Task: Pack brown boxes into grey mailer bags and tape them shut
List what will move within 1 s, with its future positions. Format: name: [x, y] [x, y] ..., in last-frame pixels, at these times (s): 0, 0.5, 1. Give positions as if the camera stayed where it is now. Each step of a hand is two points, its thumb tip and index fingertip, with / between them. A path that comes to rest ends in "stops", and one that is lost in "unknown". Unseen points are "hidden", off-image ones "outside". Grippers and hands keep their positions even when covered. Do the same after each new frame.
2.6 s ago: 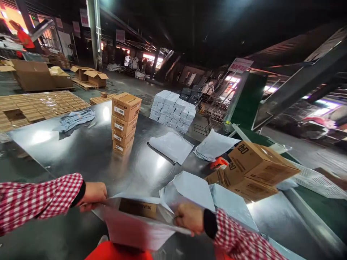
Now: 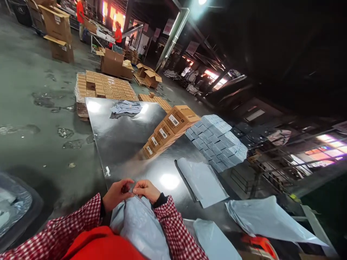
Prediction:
grey mailer bag: [138, 225] [149, 230] [150, 229]
left hand: [134, 195]/[134, 185] [146, 244]/[151, 228] outside/[157, 228]
right hand: [131, 191]/[134, 192] [152, 187]/[155, 190] unknown

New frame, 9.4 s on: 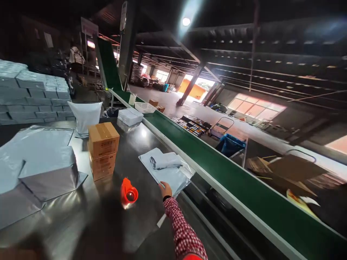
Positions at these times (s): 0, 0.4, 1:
grey mailer bag: [165, 173] [171, 170] [157, 177]

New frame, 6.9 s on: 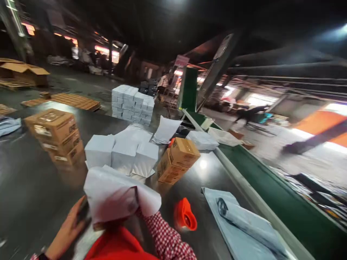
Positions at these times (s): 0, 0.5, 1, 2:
brown cardboard box with label: hidden [110, 228] [115, 226] [116, 224]
grey mailer bag: hidden [116, 196] [123, 172] [124, 174]

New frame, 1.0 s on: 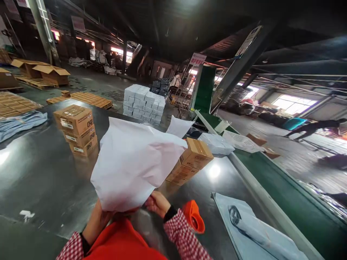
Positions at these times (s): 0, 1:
right hand: [148, 183]/[148, 190] [140, 203]/[140, 206]

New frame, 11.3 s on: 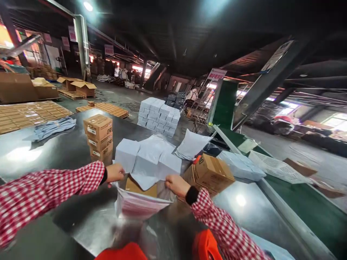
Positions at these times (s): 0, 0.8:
brown cardboard box with label: [141, 188] [147, 204]
grey mailer bag: [141, 201] [150, 220]
left hand: [120, 175]/[122, 178] [111, 203]/[121, 172]
right hand: [168, 181]/[169, 187] [176, 190]/[171, 185]

